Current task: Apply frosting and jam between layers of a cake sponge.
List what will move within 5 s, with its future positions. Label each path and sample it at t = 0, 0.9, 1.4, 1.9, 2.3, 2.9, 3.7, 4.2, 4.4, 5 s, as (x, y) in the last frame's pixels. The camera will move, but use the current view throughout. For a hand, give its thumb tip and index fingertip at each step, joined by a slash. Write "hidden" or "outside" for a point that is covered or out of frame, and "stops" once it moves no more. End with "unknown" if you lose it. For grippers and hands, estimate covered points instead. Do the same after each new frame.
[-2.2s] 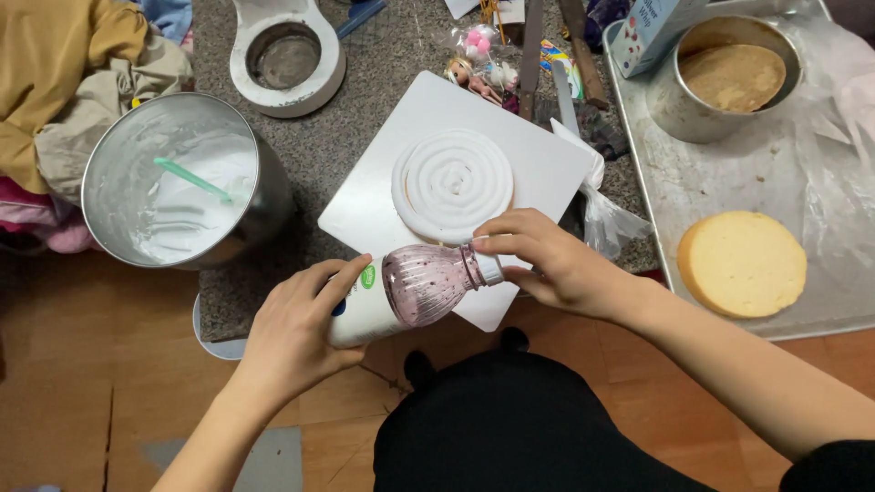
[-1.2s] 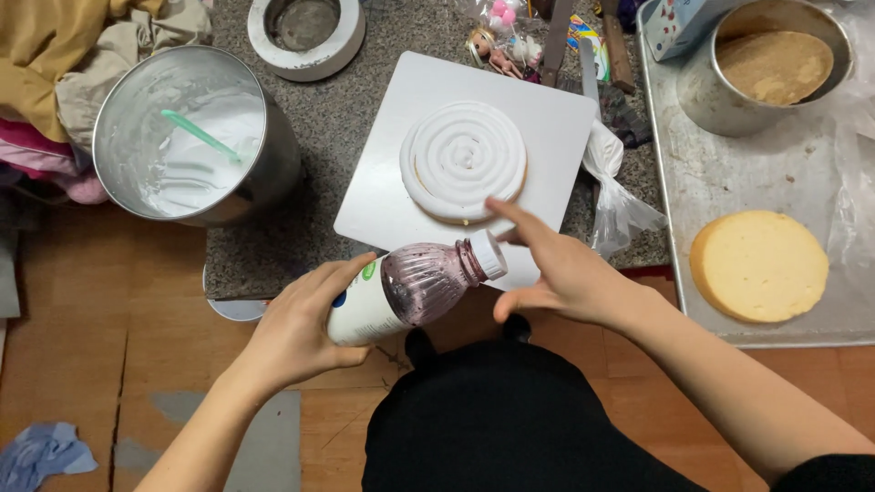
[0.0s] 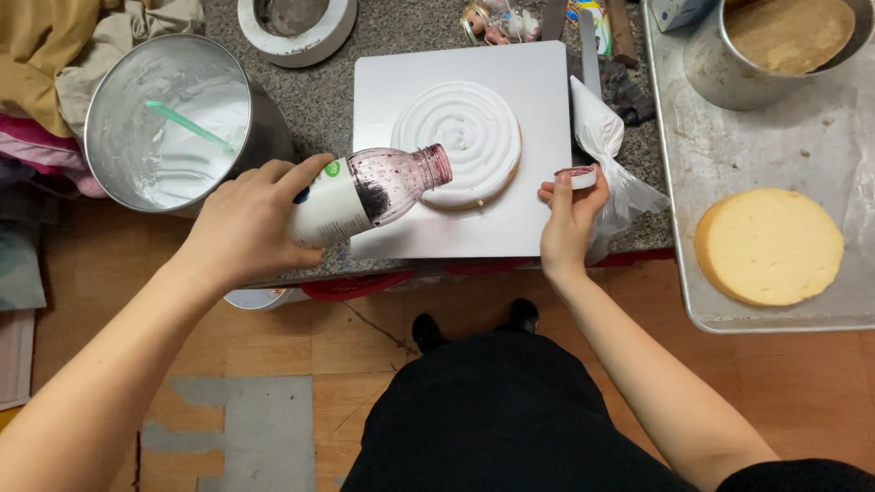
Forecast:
jam bottle with white label: (349, 197) (358, 195) (364, 188) (374, 152) (381, 112) (332, 181) (351, 112) (315, 162) (339, 168) (392, 134)
left hand: (314, 257)/(328, 156) (319, 256)/(340, 152) (323, 249)/(347, 146) (338, 214)/(352, 111) (347, 175)/(356, 66) (295, 242)/(309, 138) (322, 177)/(322, 73) (289, 222)/(294, 124) (306, 225)/(318, 126) (356, 192)/(380, 88)

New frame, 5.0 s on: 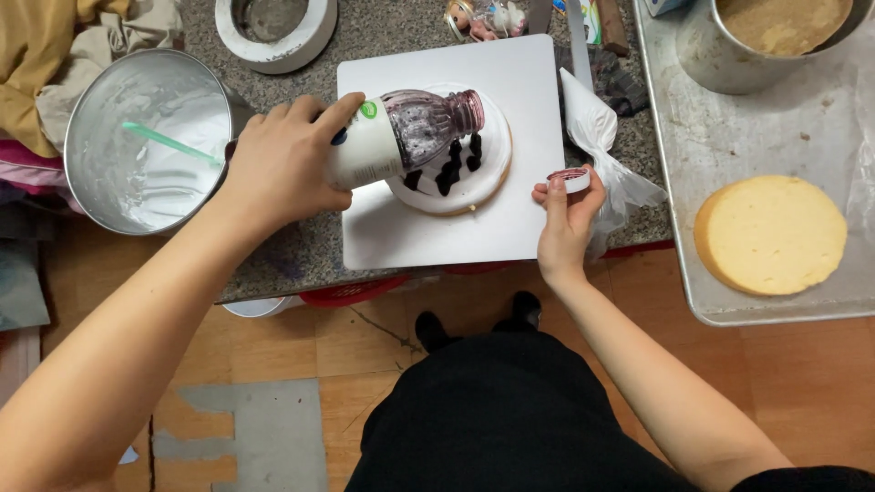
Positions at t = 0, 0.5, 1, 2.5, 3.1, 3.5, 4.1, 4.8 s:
jam bottle with white label: (375, 141) (374, 193) (401, 240) (355, 322) (331, 354) (305, 336) (254, 307) (257, 47)
white bottle cap: (571, 179) (570, 178) (572, 175) (435, 261) (423, 305) (345, 315) (299, 295) outside
left hand: (342, 202)/(359, 95) (363, 244)/(346, 164) (354, 256)/(427, 247) (367, 380)/(332, 290) (330, 399)/(304, 316) (301, 389)/(291, 293) (240, 365)/(235, 263) (293, 140)/(205, 5)
right hand: (562, 182)/(581, 166) (561, 180)/(581, 164) (562, 177)/(581, 161) (408, 245)/(445, 235) (409, 287)/(426, 278) (378, 340)/(320, 301) (326, 323)/(270, 281) (341, 24)/outside

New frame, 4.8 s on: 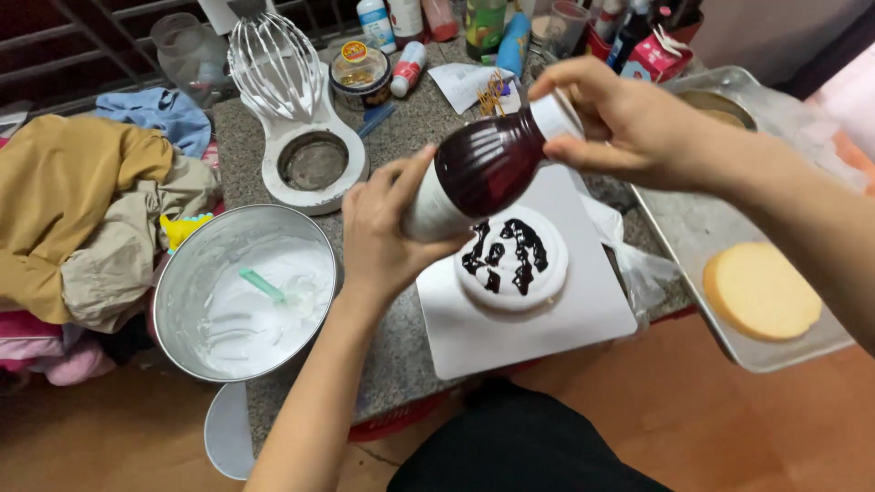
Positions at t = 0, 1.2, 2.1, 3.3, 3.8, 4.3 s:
round yellow sponge layer: (762, 290) (762, 290) (762, 290) (752, 281) (796, 266) (823, 262)
square white cake board: (520, 269) (515, 262) (497, 256) (507, 259) stops
left hand: (468, 241)/(433, 150) (422, 273)/(412, 270) (411, 271)/(405, 264) (676, 344)/(694, 325) (682, 341)/(691, 322) (783, 341)/(735, 287)

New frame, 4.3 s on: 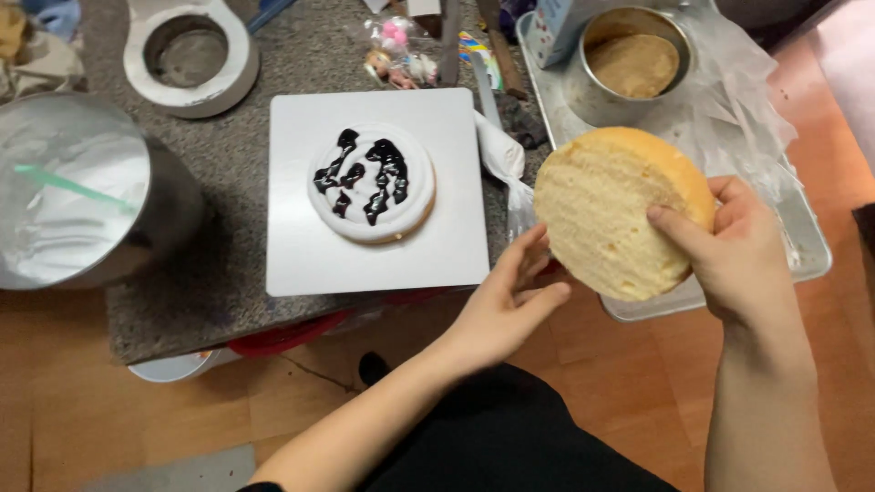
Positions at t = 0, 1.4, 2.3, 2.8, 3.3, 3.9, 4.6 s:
round yellow sponge layer: (623, 212) (403, 230) (371, 151) (373, 155) (366, 159) (356, 159) (352, 163)
left hand: (557, 294)/(541, 232) (316, 259)/(332, 236) (301, 159)/(291, 151) (302, 171)/(289, 157) (300, 185)/(283, 157) (315, 216)/(317, 181) (309, 222)/(305, 217)
right hand: (657, 211)/(678, 190) (420, 205)/(417, 176) (373, 118)/(386, 115) (376, 128)/(394, 115) (383, 145)/(403, 107) (370, 223)/(349, 177) (381, 223)/(373, 191)

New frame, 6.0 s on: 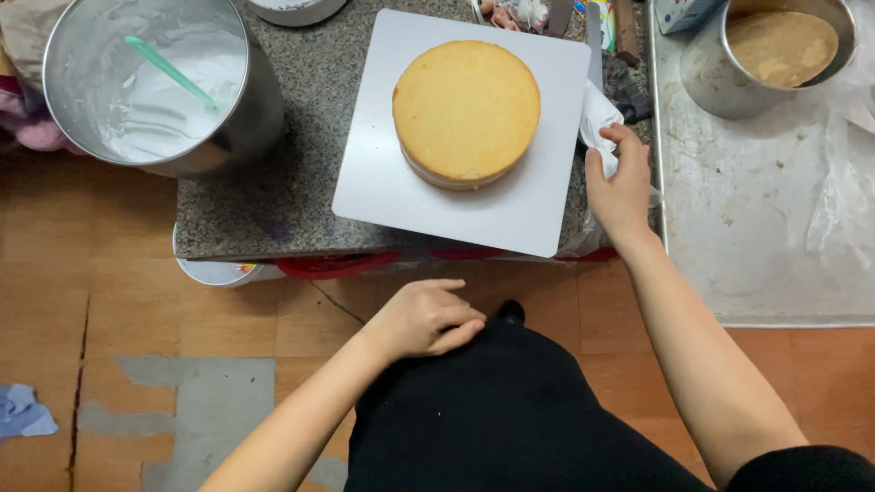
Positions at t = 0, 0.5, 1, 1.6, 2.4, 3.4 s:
piping bag of white frosting: (600, 126) (600, 126) (611, 122) (601, 130) (608, 255) (614, 225)
left hand: (468, 304)/(467, 282) (508, 289)/(511, 257) (447, 236)/(457, 249) (446, 231)/(460, 241) (818, 294)/(815, 224) (750, 359)/(798, 309)
right hand: (592, 154)/(609, 134) (567, 195)/(579, 178) (606, 173)/(614, 161) (595, 173)/(626, 145) (718, 296)/(729, 251) (690, 196)/(652, 180)

